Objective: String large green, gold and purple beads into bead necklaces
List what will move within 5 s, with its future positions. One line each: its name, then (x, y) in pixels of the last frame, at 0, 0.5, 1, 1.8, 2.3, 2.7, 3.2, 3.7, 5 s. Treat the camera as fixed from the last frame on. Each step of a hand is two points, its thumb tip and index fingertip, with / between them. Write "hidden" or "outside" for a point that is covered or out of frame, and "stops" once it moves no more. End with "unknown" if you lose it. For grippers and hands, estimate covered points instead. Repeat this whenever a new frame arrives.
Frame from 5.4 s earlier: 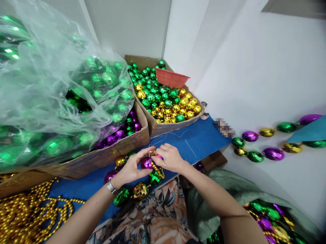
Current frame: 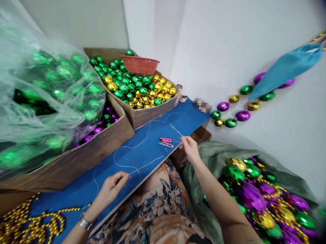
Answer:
short strand of small gold beads: (69, 209) (69, 209) (69, 209) (69, 209) (69, 209) (64, 217) (71, 217) (70, 217) (76, 212)
thin white thread: (125, 155) (116, 161) (98, 173) (112, 156) (108, 153) (102, 156) (104, 156) (103, 157) (100, 158)
left hand: (129, 177)/(128, 182) (113, 187)/(113, 191) (86, 198)/(89, 199) (88, 203)/(90, 201) (87, 183)/(93, 179) (83, 188)/(87, 190) (89, 190)/(95, 189) (96, 193)/(101, 195) (93, 186)/(99, 188)
right hand: (181, 137)/(179, 138) (144, 159)/(142, 158) (114, 172)/(113, 172) (96, 175)/(97, 169) (93, 178)/(92, 177) (94, 187)/(89, 186) (97, 190)/(87, 188) (93, 186)/(86, 188) (94, 178)/(99, 179)

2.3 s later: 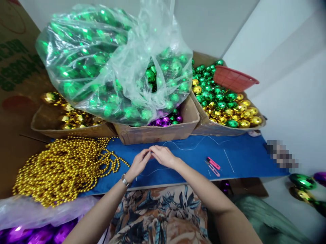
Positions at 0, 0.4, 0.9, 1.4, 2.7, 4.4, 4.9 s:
short strand of small gold beads: (120, 159) (118, 161) (121, 164) (121, 164) (126, 165) (178, 144) (170, 164)
thin white thread: (171, 142) (171, 143) (172, 144) (173, 145) (174, 146) (189, 156) (198, 148)
left hand: (150, 155)/(152, 154) (150, 157)/(148, 159) (153, 161)/(153, 163) (158, 168)/(157, 171) (161, 163)/(160, 166) (136, 164)/(137, 163) (139, 171)/(139, 169)
right hand: (153, 153)/(150, 151) (158, 163)/(153, 158) (157, 166)/(151, 159) (157, 161)/(152, 159) (164, 158)/(163, 160) (220, 141)/(224, 143) (232, 165)/(233, 167)

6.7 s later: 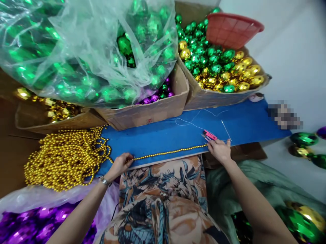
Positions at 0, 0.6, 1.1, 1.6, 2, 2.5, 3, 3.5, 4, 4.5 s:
pink thread snips: (207, 139) (207, 139) (207, 139) (207, 139) (207, 139) (207, 139) (207, 137) (166, 132) (153, 132) (174, 124)
short strand of small gold beads: (171, 152) (169, 152) (165, 140) (170, 131) (172, 124) (224, 132) (235, 127) stops
thin white thread: (185, 122) (186, 121) (186, 121) (185, 125) (212, 110) (200, 120) (202, 117) stops
left hand: (133, 159)/(133, 160) (132, 160)/(132, 161) (132, 147)/(132, 149) (137, 144)/(132, 149) (126, 145)/(123, 148) unknown
right hand: (208, 144)/(210, 144) (208, 144)/(209, 143) (205, 128)/(206, 129) (138, 148)/(134, 142) (178, 128)/(177, 124) (222, 111)/(223, 108) (206, 139)/(207, 137) (166, 134)/(167, 132) (152, 134)/(154, 132) (173, 128)/(174, 123)

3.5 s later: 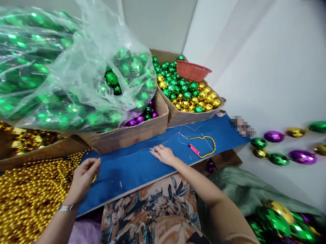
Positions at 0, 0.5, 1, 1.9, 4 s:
pink thread snips: (153, 150) (141, 152) (160, 142) (168, 136) hidden
short strand of small gold beads: (210, 139) (210, 139) (210, 139) (210, 139) (180, 142)
thin white thread: (183, 133) (183, 133) (183, 133) (183, 133) (215, 148)
left hand: (101, 160)/(99, 165) (94, 160)/(93, 163) (120, 159)/(118, 160) (141, 165)/(143, 161) (188, 143)/(184, 147)
right hand: (154, 153)/(154, 150) (139, 154)/(141, 152) (160, 145)/(160, 141) (166, 141)/(167, 137) (263, 147)/(262, 148)

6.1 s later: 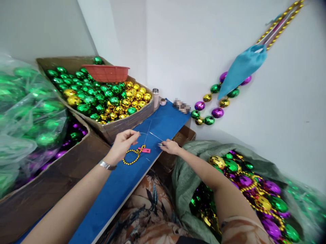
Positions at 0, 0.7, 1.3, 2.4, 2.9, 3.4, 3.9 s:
thin white thread: (148, 131) (142, 132) (90, 179) (85, 188) (81, 190) (78, 197) (79, 195)
long metal needle: (156, 136) (156, 136) (146, 133) (76, 221) (66, 224) (59, 228) (63, 225)
left hand: (141, 134)/(139, 136) (84, 159)/(84, 161) (90, 197)/(91, 189) outside/(67, 235) outside/(62, 238) outside/(63, 238) (59, 243)/(65, 237)
right hand: (161, 148)/(161, 145) (154, 140)/(156, 138) (150, 140)/(149, 140) (98, 204)/(95, 210) (80, 216)/(82, 216) (61, 228)/(62, 230) (62, 229)/(61, 231)

